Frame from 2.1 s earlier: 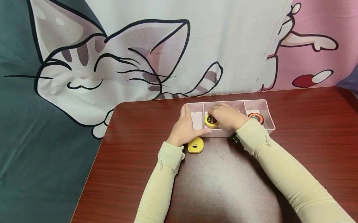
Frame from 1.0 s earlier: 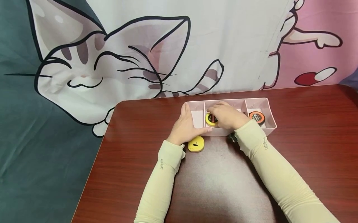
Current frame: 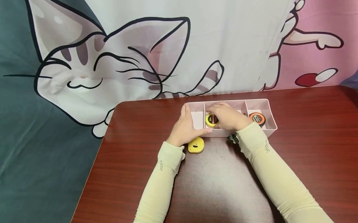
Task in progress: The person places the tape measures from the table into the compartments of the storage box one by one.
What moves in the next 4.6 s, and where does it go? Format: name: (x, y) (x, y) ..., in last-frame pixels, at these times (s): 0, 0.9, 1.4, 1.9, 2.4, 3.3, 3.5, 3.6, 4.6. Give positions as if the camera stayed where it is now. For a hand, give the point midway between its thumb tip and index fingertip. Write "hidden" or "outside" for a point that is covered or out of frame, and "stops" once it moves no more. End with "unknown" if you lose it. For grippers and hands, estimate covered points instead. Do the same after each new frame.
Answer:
right hand: (209, 118) (206, 113) (206, 114) (206, 116) (205, 122) (200, 135) (199, 137) (198, 139) (194, 150)

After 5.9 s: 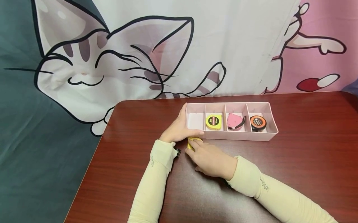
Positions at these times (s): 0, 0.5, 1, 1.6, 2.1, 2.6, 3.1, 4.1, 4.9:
right hand: (191, 161) (190, 159) (191, 156) (190, 150) (188, 152) (189, 152) (189, 155) (194, 157) (190, 147)

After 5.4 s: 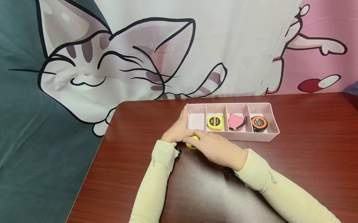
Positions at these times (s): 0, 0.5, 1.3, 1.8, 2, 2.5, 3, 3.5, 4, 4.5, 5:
yellow tape measure: (192, 142) (191, 137) (193, 134) (195, 130) (197, 126) (199, 123) (199, 119) (197, 116) stops
right hand: (188, 144) (186, 142) (190, 135) (194, 129) (196, 126) (197, 121) (198, 118) (196, 115) stops

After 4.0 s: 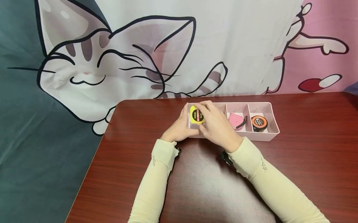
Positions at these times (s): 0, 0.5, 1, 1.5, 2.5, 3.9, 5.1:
right hand: (197, 114) (197, 114) (197, 114) (197, 114) (197, 116) (195, 119) (196, 123)

